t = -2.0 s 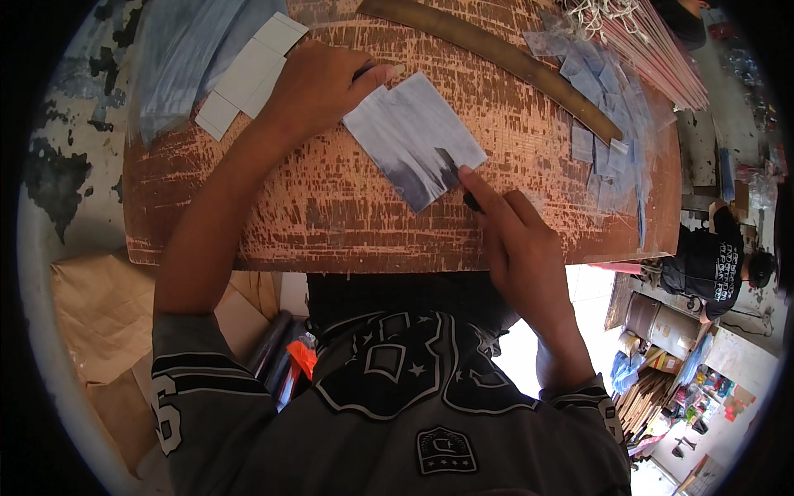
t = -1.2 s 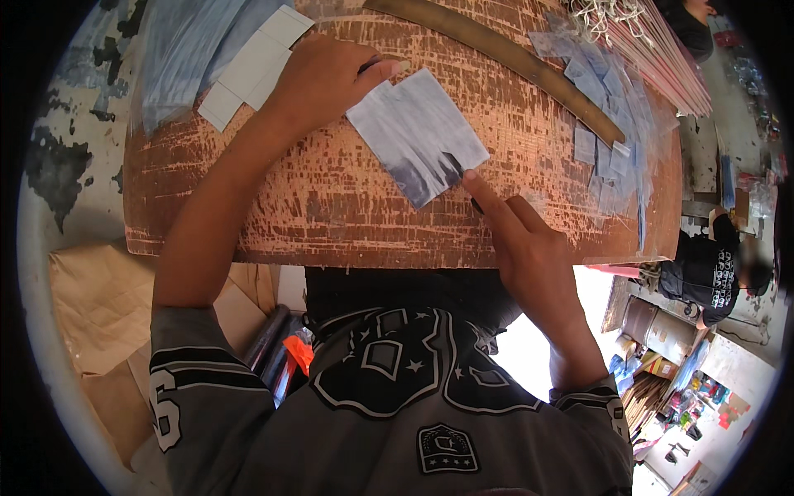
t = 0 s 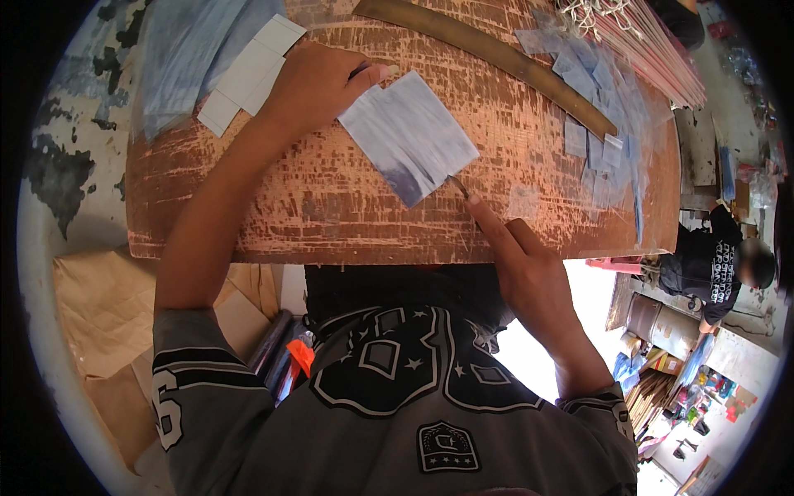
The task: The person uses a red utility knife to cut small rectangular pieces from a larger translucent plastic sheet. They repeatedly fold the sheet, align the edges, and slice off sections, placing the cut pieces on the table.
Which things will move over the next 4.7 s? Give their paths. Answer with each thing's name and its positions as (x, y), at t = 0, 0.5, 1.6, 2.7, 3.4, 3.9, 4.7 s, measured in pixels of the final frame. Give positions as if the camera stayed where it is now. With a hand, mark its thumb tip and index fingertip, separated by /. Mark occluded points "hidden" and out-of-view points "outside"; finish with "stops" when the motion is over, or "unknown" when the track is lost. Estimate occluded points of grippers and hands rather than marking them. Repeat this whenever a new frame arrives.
red utility knife: (479, 222) (482, 222) (561, 137) (563, 149) stops
notched stack of translucent plastic sheets: (402, 133) (403, 134) (401, 122) (438, 97) (439, 105) stops
left hand: (385, 69)/(354, 86) (386, 70)/(367, 82) (375, 58)/(357, 79) (401, 102)/(391, 77) (408, 110)/(399, 95) (411, 109)/(395, 85) (403, 105)/(387, 96)
right hand: (509, 250)/(478, 202) (509, 253)/(479, 207) (556, 148)/(583, 124) (481, 119)/(476, 111) (472, 115)/(478, 99) (469, 115)/(482, 95) (472, 122)/(472, 114)

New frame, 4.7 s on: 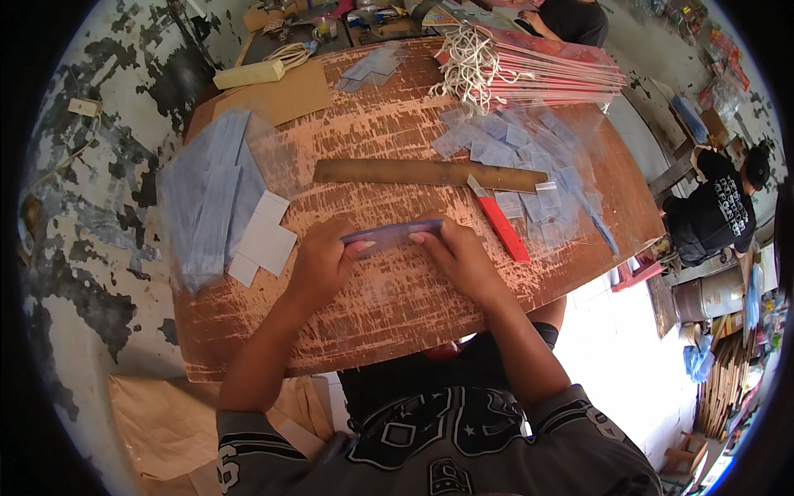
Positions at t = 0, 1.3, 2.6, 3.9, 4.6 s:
notched stack of translucent plastic sheets: (388, 236) (395, 208) (371, 253) (375, 263) (382, 271)
left hand: (365, 242)/(354, 239) (317, 224)/(349, 222) (352, 268)/(364, 256) (350, 272)/(367, 270) (365, 285)/(373, 273)
right hand: (416, 237)/(417, 229) (439, 218)/(426, 208) (409, 279)/(397, 266) (413, 298)/(402, 301) (423, 287)/(417, 296)

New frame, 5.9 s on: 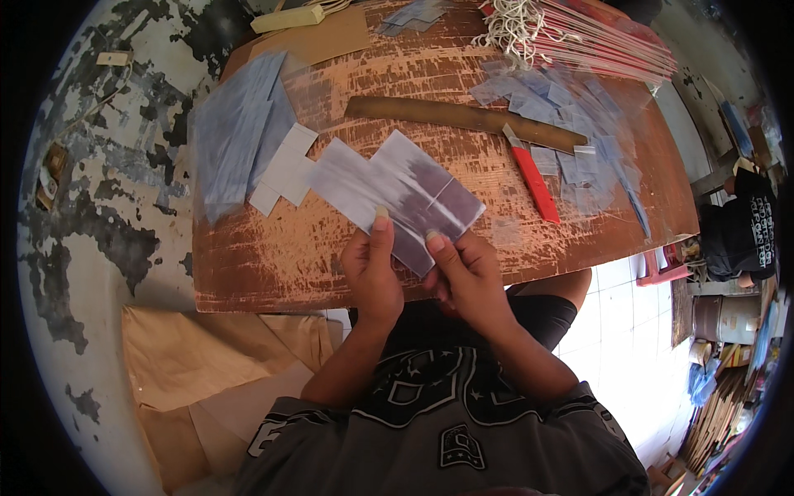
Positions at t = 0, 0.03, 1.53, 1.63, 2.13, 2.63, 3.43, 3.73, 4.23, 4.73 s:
notched stack of translucent plastic sheets: (397, 198) (398, 200) (416, 222) (417, 227) (417, 229) (420, 223) (431, 220) (428, 221) stops
left hand: (371, 220)/(387, 210) (370, 220)/(386, 210) (358, 235)/(360, 225) (363, 237)/(364, 226) (370, 244)/(365, 224) (372, 239)/(376, 219) (387, 235)/(380, 229) (384, 235)/(376, 228) (383, 232)/(376, 219) (377, 238)/(372, 227)
right hand: (435, 237)/(425, 253) (436, 236)/(426, 253) (471, 227)/(474, 215) (471, 227)/(475, 217) (465, 230)/(469, 213) (464, 227)/(473, 218) (485, 224)/(491, 212) (485, 226)/(487, 216) (482, 219)/(486, 210) (481, 220)/(486, 210)

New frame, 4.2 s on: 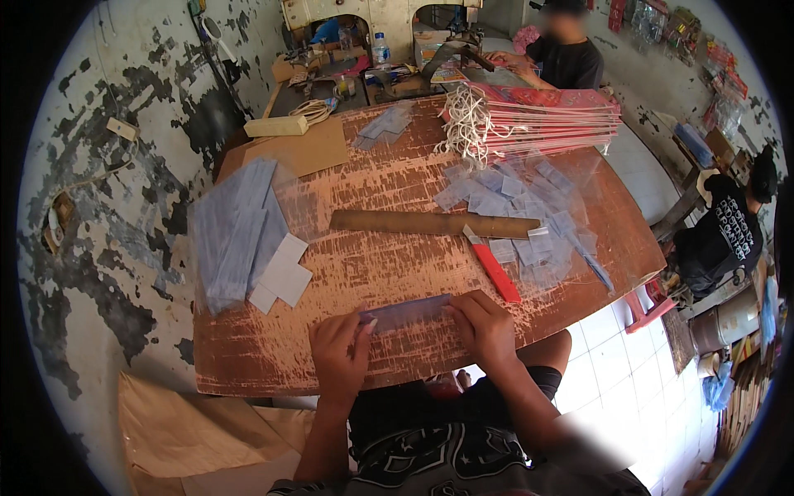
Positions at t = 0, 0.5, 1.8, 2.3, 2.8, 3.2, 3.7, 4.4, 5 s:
notched stack of translucent plastic sheets: (401, 314) (400, 313) (395, 306) (394, 306) (394, 293) stops
left hand: (367, 328)/(361, 317) (362, 333)/(358, 323) (358, 322)/(350, 315) (362, 323)/(353, 315) (353, 313)/(342, 307) (365, 316)/(350, 294) (365, 313)/(360, 307) (363, 313)/(358, 290) (367, 314)/(359, 293)
right hand: (450, 309)/(453, 301) (450, 310)/(453, 301) (442, 290)/(448, 298) (440, 289)/(446, 295) (447, 280)/(449, 276) (445, 287)/(444, 281) stops

